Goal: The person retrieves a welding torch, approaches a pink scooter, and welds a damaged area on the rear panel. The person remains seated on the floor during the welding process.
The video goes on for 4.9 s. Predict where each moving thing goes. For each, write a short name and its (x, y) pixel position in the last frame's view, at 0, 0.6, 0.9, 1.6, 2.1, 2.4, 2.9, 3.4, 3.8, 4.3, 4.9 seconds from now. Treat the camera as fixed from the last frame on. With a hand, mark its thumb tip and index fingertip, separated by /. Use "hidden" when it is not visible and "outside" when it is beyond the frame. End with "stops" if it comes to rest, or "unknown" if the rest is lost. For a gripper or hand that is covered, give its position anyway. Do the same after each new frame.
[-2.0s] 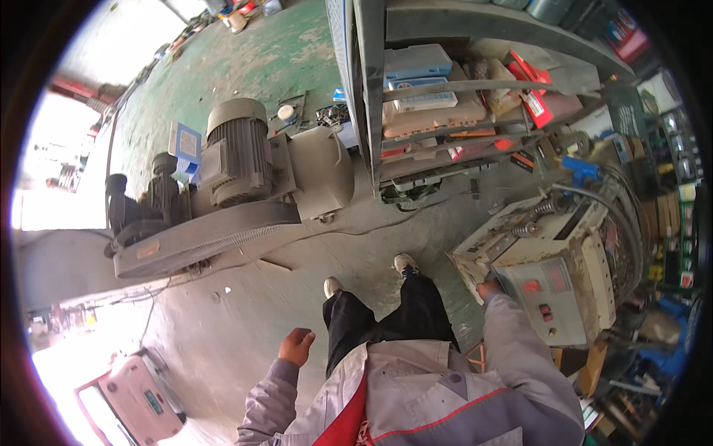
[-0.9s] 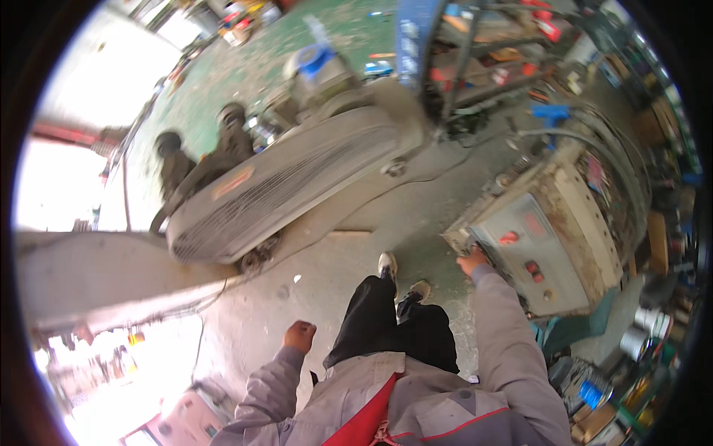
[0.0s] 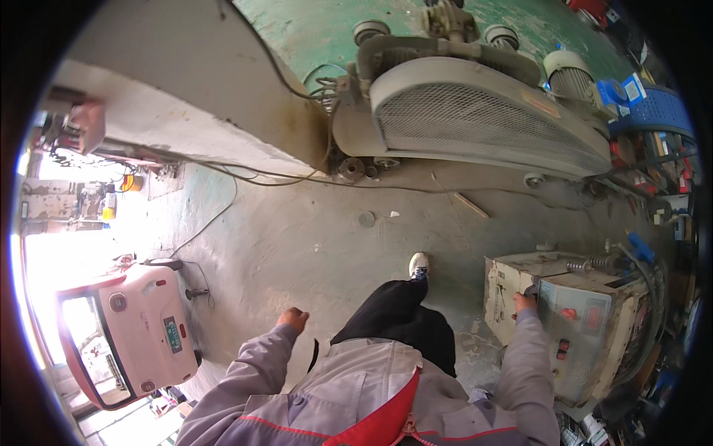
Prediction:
wheeled beige welding machine: (568, 321) (521, 348) (489, 342) (367, 335) (265, 325) (215, 305) (154, 286) (142, 287) stops
blue welding gun: (641, 248) (641, 248) (641, 248) (641, 248) (641, 248) (641, 248) (641, 248) (641, 248) (641, 248) (641, 248) (146, 223)
left hand: (306, 315)/(301, 316) (245, 348)/(244, 349) (233, 342)/(232, 343) (193, 344)/(194, 346) (167, 326)/(169, 329) (153, 308)/(155, 311) (157, 282)/(163, 282) (152, 268)/(159, 280) (162, 273)/(167, 281) (111, 280)/(108, 266) (113, 291)/(109, 263)
right hand: (515, 296)/(525, 296) (448, 314)/(460, 315) (427, 311)/(442, 313) (316, 297)/(334, 298) (242, 283)/(259, 287) (207, 271)/(222, 274) (116, 286)/(118, 273) (122, 307)/(123, 294) (122, 310)/(123, 296) (92, 293)/(93, 281) (140, 238)/(158, 232)

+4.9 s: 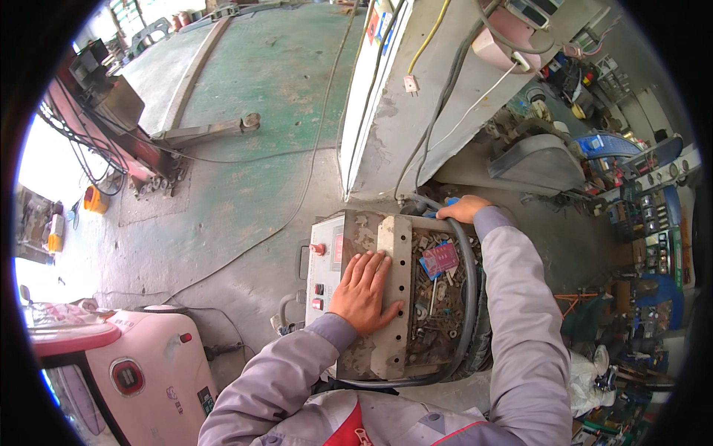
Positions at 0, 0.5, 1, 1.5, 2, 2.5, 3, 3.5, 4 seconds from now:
blue welding gun: (450, 204) (452, 205) (478, 197) (400, 305) (371, 293) (386, 294) (377, 290) (376, 277) (337, 334)
metal slide hammer rod: (503, 233) (503, 233) (503, 233) (503, 233) (503, 233) (397, 258) (390, 258) (297, 212) (234, 330)
grey ground cable with metal clamp: (408, 197) (433, 194) (431, 158) (336, 276) (341, 277) (358, 277) (346, 275) (349, 254) (288, 305)
left hand: (400, 301)/(387, 258) (400, 303)/(385, 258) (404, 305)/(386, 260) (386, 292)/(381, 260) (353, 283)/(344, 241) (355, 208)/(349, 217) (375, 227)/(363, 236) (276, 199)/(285, 211) (218, 342)/(228, 346)
right hand: (440, 218)/(458, 213) (462, 211)/(476, 207) (507, 267)/(523, 215) (407, 377)/(423, 340) (376, 351)/(404, 326) (382, 346)/(414, 327) (372, 338)/(407, 322) (375, 325)/(409, 311) (350, 388)/(376, 365)

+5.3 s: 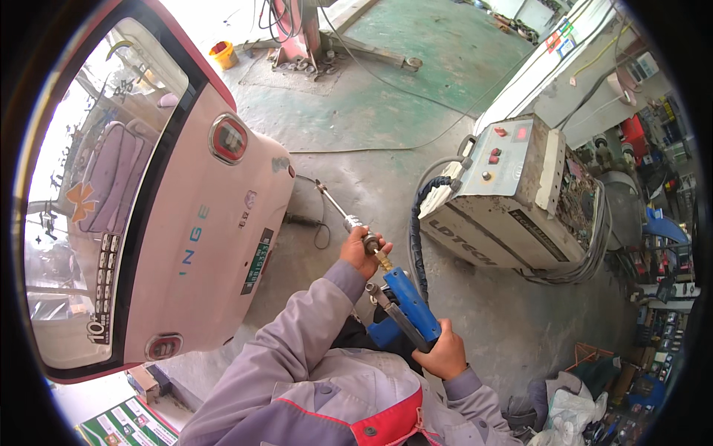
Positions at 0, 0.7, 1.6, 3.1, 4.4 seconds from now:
blue welding gun: (408, 309) (408, 314) (407, 305) (462, 310) (411, 234)
metal slide hammer rod: (348, 220) (357, 218) (396, 205) (430, 222) (360, 212)
grey ground cable with metal clamp: (375, 293) (393, 295) (399, 257) (365, 205) (346, 150)
left hand: (366, 227)/(368, 229) (372, 236)/(373, 238) (403, 228)/(402, 229) (377, 212)/(373, 209) (355, 154)/(353, 148)
right hand: (417, 349)/(438, 323) (408, 349)/(429, 324) (394, 331)/(396, 310) (463, 327)/(464, 309) (409, 229)/(412, 243)

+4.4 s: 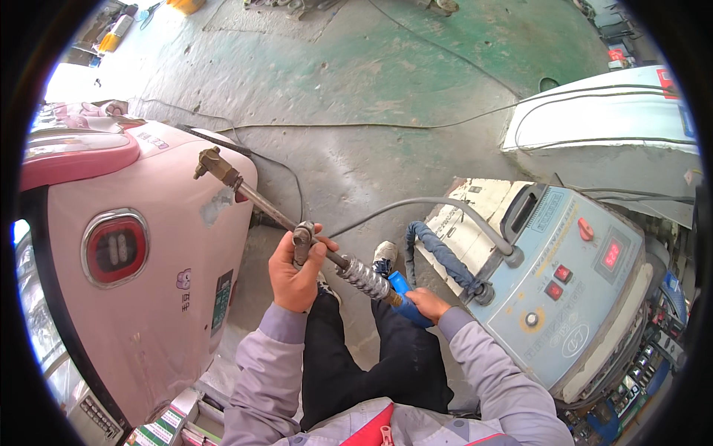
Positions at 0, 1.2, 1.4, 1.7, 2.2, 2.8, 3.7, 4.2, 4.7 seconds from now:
blue welding gun: (405, 299) (430, 288) (424, 271) (412, 241) (416, 253) (410, 260) (408, 255) (401, 258) (400, 256)
metal slide hammer rod: (340, 262) (384, 237) (369, 229) (368, 181) (375, 174) (358, 191) (350, 184) (340, 190) (339, 189)
grey ground cable with metal clamp: (303, 236) (317, 241) (308, 235) (288, 215) (255, 184) (244, 180) (227, 202) (224, 206) (231, 197)
left hand: (320, 247)/(318, 229) (323, 252)/(319, 233) (315, 249)/(310, 236) (296, 220)/(294, 212) (258, 191)/(256, 190) (251, 186)/(252, 184) (232, 209)/(234, 203) (231, 211)/(234, 207) (237, 205)/(239, 200)
right hand: (404, 294)/(405, 309) (425, 278)/(428, 283) (420, 262)/(423, 267) (410, 230)/(409, 237) (413, 237)/(411, 244) (409, 250)/(410, 256) (408, 243)/(404, 250) (399, 246)/(399, 252) (397, 244)/(397, 250)

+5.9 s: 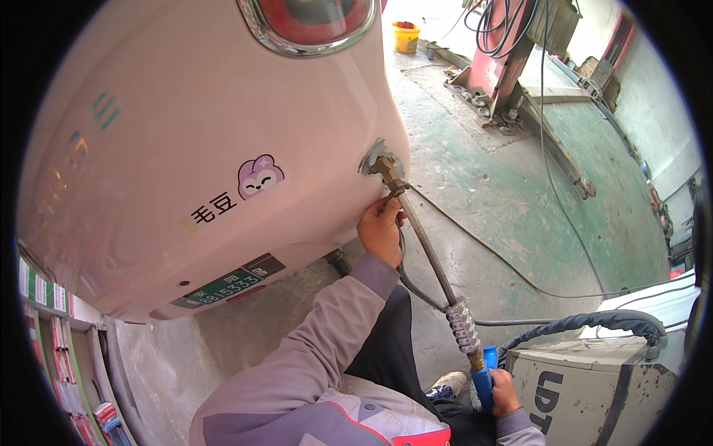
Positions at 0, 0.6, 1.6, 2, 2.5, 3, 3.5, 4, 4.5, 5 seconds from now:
blue welding gun: (483, 382) (484, 380) (493, 370) (493, 371) (492, 373) (493, 375) (495, 376) (509, 395) (496, 375) (498, 368)
metal slide hammer rod: (442, 281) (441, 276) (447, 273) (446, 274) (446, 277) (445, 277) (447, 276) (459, 307) (452, 273) (450, 271)
left hand: (394, 196)/(396, 196) (394, 196)/(396, 197) (394, 196)/(396, 195) (397, 198)/(396, 195) (393, 216)/(381, 208) (467, 272)/(472, 294) (470, 277)/(473, 294) (488, 320)/(494, 340) (461, 267)/(478, 295) (459, 263)/(479, 292)
right hand: (490, 370)/(480, 377) (483, 369)/(477, 379) (490, 360)/(486, 371) (490, 358)/(486, 370) (490, 361)/(485, 372) (490, 363)/(484, 374) (494, 362)/(485, 375) (503, 383)/(498, 391) (496, 362)/(492, 373) (498, 362)/(492, 371)

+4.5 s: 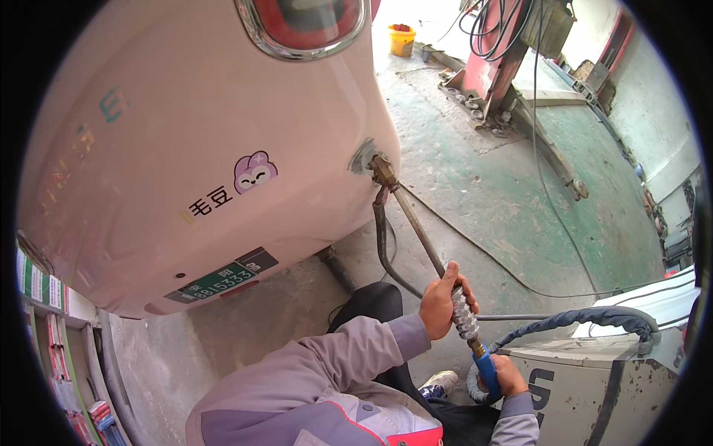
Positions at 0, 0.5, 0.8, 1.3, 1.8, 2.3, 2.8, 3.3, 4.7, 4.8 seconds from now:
blue welding gun: (487, 371) (489, 365) (489, 365) (490, 366) (490, 369) (494, 372) (495, 373) (498, 375) (498, 363) (499, 362)
left hand: (448, 263)/(466, 290) (447, 258)/(466, 287) (446, 259)/(466, 287) (448, 261)/(467, 289) (455, 269)/(463, 288) (460, 273)/(469, 288) (460, 276)/(470, 288) (391, 199)/(418, 235) (406, 210)/(425, 231) (406, 210)/(425, 231)
right hand: (486, 359)/(482, 370) (488, 359)/(483, 368) (490, 362)/(485, 368) (489, 366)/(488, 366) (490, 364)/(486, 367) (494, 366)/(490, 368) (496, 366)/(491, 369) (500, 370)/(499, 371) (502, 352)/(504, 360) (503, 352)/(505, 359)

